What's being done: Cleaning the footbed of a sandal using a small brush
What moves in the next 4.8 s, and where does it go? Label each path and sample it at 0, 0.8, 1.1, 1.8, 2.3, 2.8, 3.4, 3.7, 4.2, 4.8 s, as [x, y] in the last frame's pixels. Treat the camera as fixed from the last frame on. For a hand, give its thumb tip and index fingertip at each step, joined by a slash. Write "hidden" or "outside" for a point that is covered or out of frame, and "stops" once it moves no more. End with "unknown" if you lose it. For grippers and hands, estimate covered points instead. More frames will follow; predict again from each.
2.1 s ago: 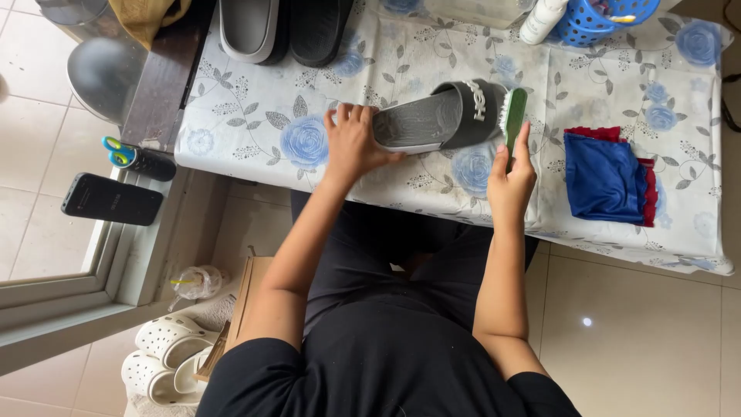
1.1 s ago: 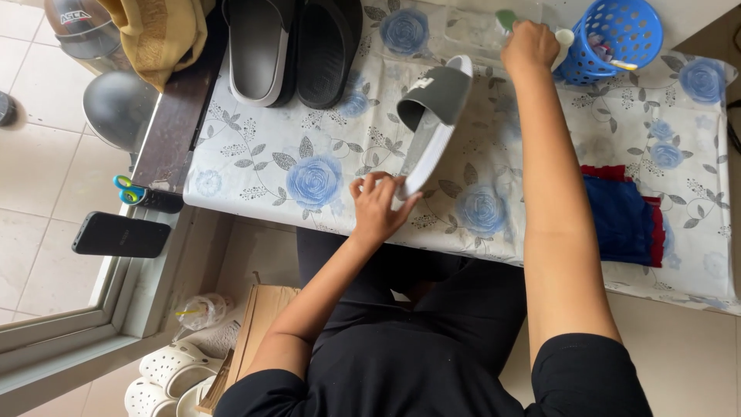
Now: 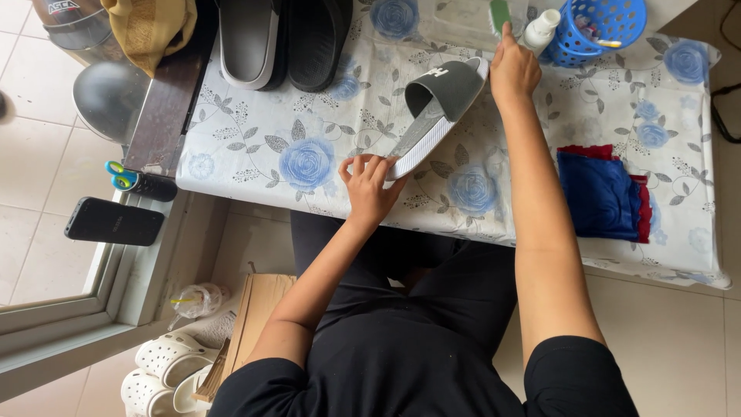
gray and white HOKA sandal: [438, 118] [450, 143] [447, 140] [443, 138] stops
small green scrub brush: [501, 19] [455, 158] [433, 180] [440, 150] [444, 159] [450, 161] [457, 147] [436, 189] [438, 184] [430, 195]
left hand: [406, 166]/[394, 162] [427, 209]/[420, 196] [424, 206]/[408, 182] [420, 209]/[414, 195] [419, 208]/[414, 195] [421, 208]/[413, 192] [423, 211]/[420, 183] stops
right hand: [503, 45]/[507, 22] [456, 186]/[453, 164] [434, 218]/[435, 189] [429, 187]/[437, 157] [436, 197]/[443, 165] [449, 195]/[452, 166] [444, 183]/[457, 155] [426, 232]/[438, 198] [425, 225]/[439, 193] [423, 239]/[432, 205]

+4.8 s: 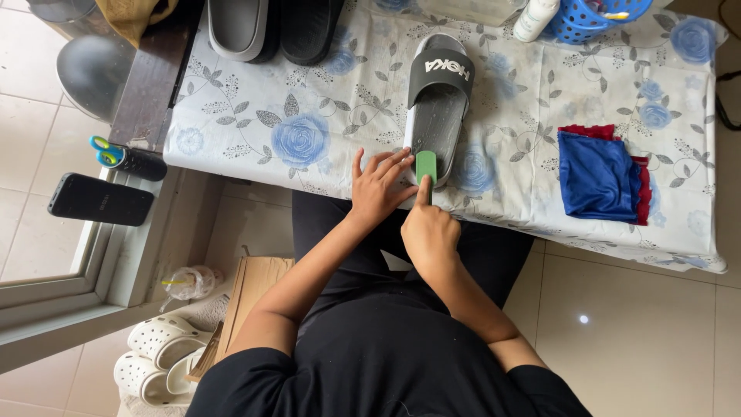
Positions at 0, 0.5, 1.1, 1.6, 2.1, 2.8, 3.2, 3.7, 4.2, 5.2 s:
small green scrub brush: [426, 170] [427, 148] [427, 165] [437, 164] [438, 147] [438, 160] [429, 164] [438, 156] [430, 152] [443, 128]
right hand: [418, 216]/[428, 181] [421, 190]/[429, 156] [426, 205]/[427, 173] [440, 196]/[437, 169] [439, 181]/[435, 157] [437, 195]/[439, 167] [429, 202]/[431, 172] [434, 192]/[436, 164] [426, 191]/[426, 160] [436, 161]/[439, 136]

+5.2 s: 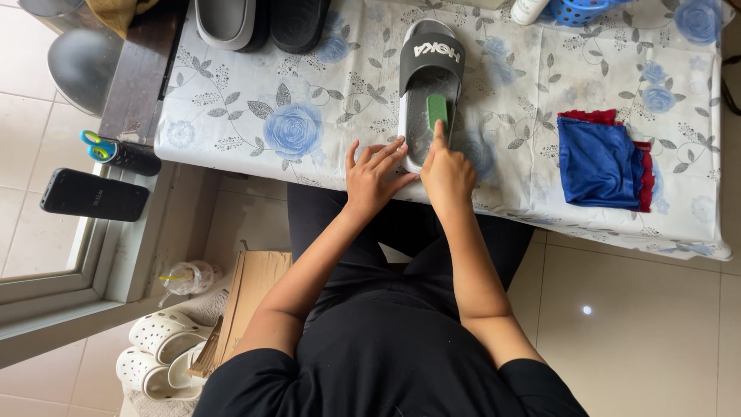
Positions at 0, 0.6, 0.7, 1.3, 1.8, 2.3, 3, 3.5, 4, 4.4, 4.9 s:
small green scrub brush: [438, 115] [444, 113] [435, 139] [430, 151] [439, 115] [434, 137] [431, 148] [432, 141] [424, 103] [423, 141] [442, 145]
left hand: [416, 174]/[404, 146] [416, 172]/[406, 147] [416, 173]/[404, 147] [416, 174]/[406, 147] [416, 174]/[407, 146] [416, 173]/[408, 146] [416, 173]/[408, 147] [417, 173]/[408, 147] [417, 171]/[408, 146] [416, 172]/[409, 147] [430, 173]/[420, 145]
right hand: [432, 150]/[435, 123] [438, 150]/[442, 121] [430, 177]/[434, 147] [425, 194]/[432, 160] [438, 139]/[442, 120] [455, 141]/[462, 162] [452, 155]/[458, 175] [449, 155]/[448, 179] [441, 111]/[440, 132] [442, 147]/[447, 171] [463, 152]/[472, 169]

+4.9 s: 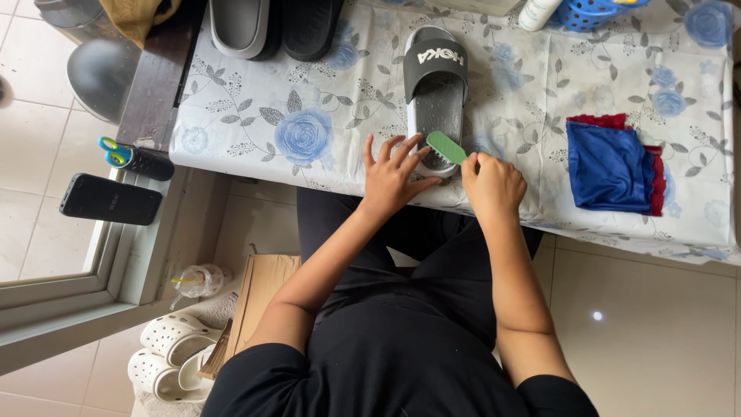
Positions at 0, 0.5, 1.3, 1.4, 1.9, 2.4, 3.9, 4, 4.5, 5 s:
small green scrub brush: [449, 149] [453, 130] [442, 154] [444, 154] [450, 126] [456, 91] [456, 110] [456, 98] [431, 159] [426, 143]
left hand: [438, 177]/[428, 149] [437, 177]/[427, 163] [437, 177]/[425, 164] [436, 178]/[425, 165] [437, 176]/[425, 162] [437, 176]/[425, 162] [435, 175]/[425, 161] [434, 176]/[424, 159] [430, 176]/[413, 162] [429, 176]/[415, 161]
right hand: [471, 156]/[479, 173] [469, 139]/[471, 158] [450, 168]/[456, 184] [455, 168]/[461, 184] [457, 140]/[458, 158] [460, 100]/[460, 122] [465, 120]/[468, 139] [463, 108]/[465, 128] [441, 171]/[449, 187] [435, 154]/[442, 169]

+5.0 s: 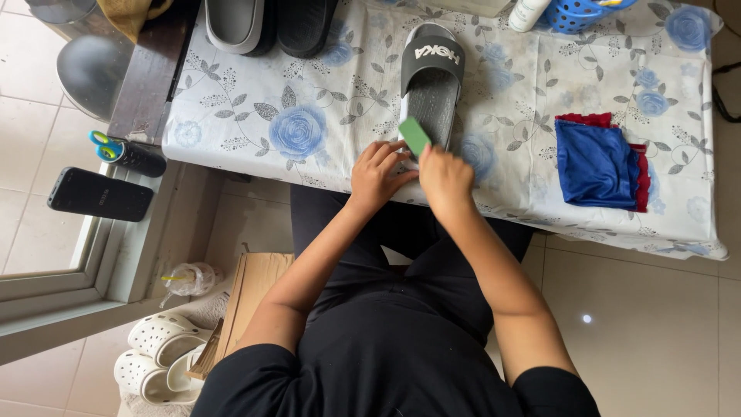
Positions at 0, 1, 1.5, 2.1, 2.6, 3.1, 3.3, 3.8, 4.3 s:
small green scrub brush: [417, 139] [414, 163] [446, 161] [464, 142] [455, 140] [447, 136] [452, 143] stops
right hand: [426, 149]/[432, 164] [427, 178]/[432, 193] [467, 161]/[475, 182] [490, 134]/[494, 152] [479, 125]/[484, 140] [473, 121]/[478, 137] [477, 131]/[482, 146] [480, 124]/[485, 139] [473, 125]/[481, 139]

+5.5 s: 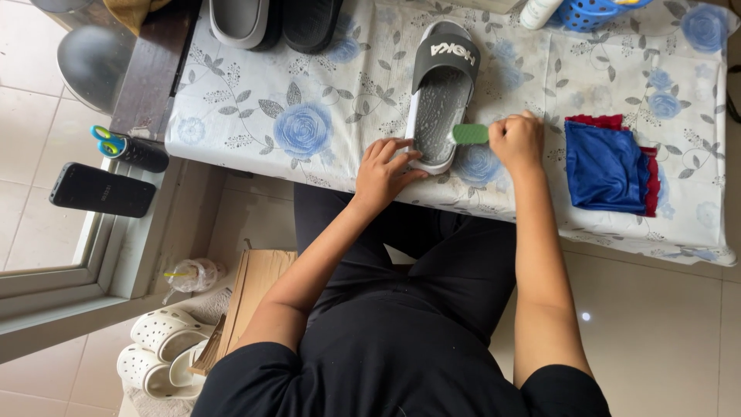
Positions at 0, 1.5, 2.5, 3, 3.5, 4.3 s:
small green scrub brush: [472, 134] [425, 140] [433, 132] [457, 133] [439, 149] [446, 115]
left hand: [425, 172]/[418, 154] [423, 175]/[396, 125] [425, 175]/[418, 155] stops
right hand: [499, 125]/[504, 142] [457, 126]/[463, 134] [464, 130]/[469, 147] [478, 144]/[478, 162] [443, 173]/[438, 149] [447, 141]/[445, 113]

